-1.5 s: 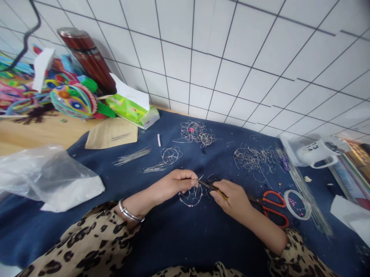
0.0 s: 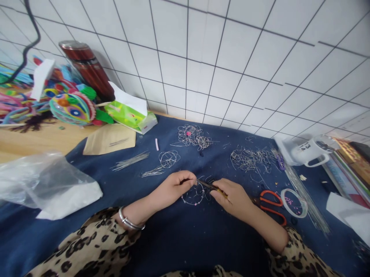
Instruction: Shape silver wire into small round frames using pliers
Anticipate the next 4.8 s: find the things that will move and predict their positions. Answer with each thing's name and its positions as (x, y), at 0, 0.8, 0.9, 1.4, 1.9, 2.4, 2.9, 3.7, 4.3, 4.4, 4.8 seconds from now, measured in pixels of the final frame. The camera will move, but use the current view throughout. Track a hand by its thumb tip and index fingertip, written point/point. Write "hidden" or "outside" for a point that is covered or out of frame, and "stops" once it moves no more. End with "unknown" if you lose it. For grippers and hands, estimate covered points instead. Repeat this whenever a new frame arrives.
right hand: (213, 192)/(212, 189) (216, 194)/(217, 184) (216, 194)/(217, 184) (216, 194)/(216, 184) (216, 193)/(217, 187) (215, 195)/(215, 187) (216, 195)/(216, 184) (214, 196)/(216, 187) (212, 197)/(214, 189) stops

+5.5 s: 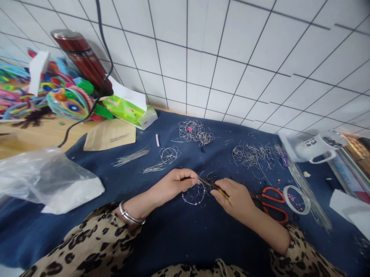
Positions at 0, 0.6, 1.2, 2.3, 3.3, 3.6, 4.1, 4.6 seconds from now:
left hand: (197, 180)/(198, 185) (197, 182)/(197, 187) (196, 185)/(198, 190) (197, 184)/(198, 189) (195, 184)/(196, 191) stops

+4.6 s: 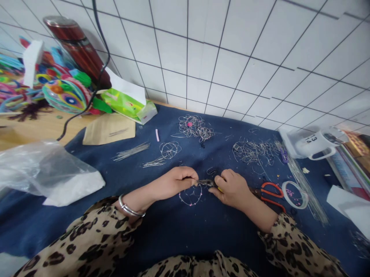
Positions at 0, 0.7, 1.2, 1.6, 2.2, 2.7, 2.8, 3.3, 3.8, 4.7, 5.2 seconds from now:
yellow-handled pliers: (212, 183) (212, 183) (215, 178) (214, 180) (212, 181) (212, 179) (212, 179) (212, 180) (212, 180) (216, 177) (219, 175)
round silver wire frame with beads: (190, 192) (191, 193) (192, 184) (192, 186) (192, 188) (193, 187) (194, 187) (193, 188) (193, 188) (191, 183) (191, 182)
left hand: (195, 180)/(197, 187) (196, 181)/(198, 186) (194, 174)/(197, 177) (194, 175)/(198, 179) (195, 178)/(199, 183) (196, 178)/(199, 181) (196, 178)/(199, 182) (196, 179)/(199, 182) (196, 179)/(199, 183) (193, 174)/(196, 175) (193, 174)/(196, 175)
right hand: (211, 190)/(218, 183) (211, 190)/(218, 183) (215, 186)/(219, 176) (214, 187)/(218, 177) (214, 187)/(218, 176) (214, 186)/(219, 177) (214, 186)/(219, 177) (213, 185)/(218, 178) (213, 185)/(219, 180) (216, 183)/(221, 175) (218, 181)/(222, 173)

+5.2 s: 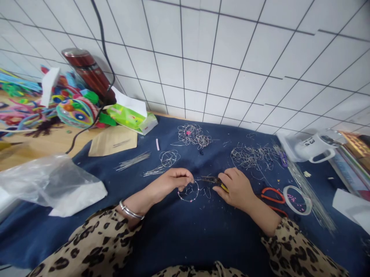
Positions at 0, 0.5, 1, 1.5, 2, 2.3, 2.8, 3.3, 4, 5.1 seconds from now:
yellow-handled pliers: (216, 181) (213, 184) (213, 185) (214, 182) (210, 187) stops
left hand: (190, 181)/(193, 181) (193, 184)/(195, 186) (195, 185)/(197, 189) (193, 180)/(194, 184) (192, 175)/(192, 179) (194, 176)/(193, 181) (194, 177)/(194, 181) (192, 174)/(192, 179) (194, 176)/(196, 178) (192, 178)/(196, 181)
right hand: (215, 188)/(219, 179) (214, 190)/(217, 183) (214, 191)/(216, 185) (214, 189)/(216, 183) (211, 195)/(214, 187) (211, 194)/(214, 184) (209, 195)/(212, 188) (210, 195)/(213, 187) (209, 194)/(213, 186) (211, 192)/(209, 192)

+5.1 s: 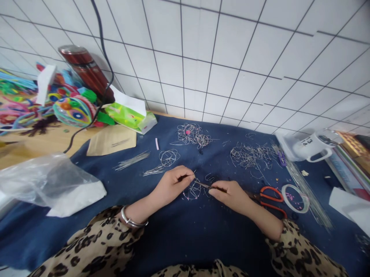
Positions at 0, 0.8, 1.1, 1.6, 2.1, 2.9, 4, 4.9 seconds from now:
right hand: (211, 191)/(210, 191) (209, 201)/(210, 193) (210, 197)/(211, 191) (208, 196)/(210, 188) (208, 197)/(204, 197) (211, 195)/(209, 195) (210, 193)/(209, 192) (210, 195)/(207, 200)

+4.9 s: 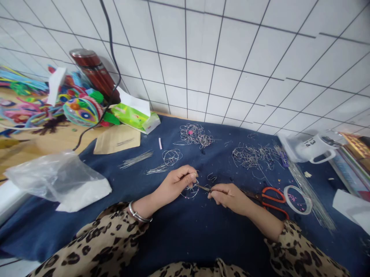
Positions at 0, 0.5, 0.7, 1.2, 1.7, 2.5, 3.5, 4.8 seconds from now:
right hand: (212, 193)/(209, 198) (218, 185)/(210, 200) (218, 184)/(211, 201) (216, 186)/(210, 204) (214, 190)/(210, 202) (213, 190)/(211, 201) (212, 190)/(206, 200) (220, 183)/(210, 205)

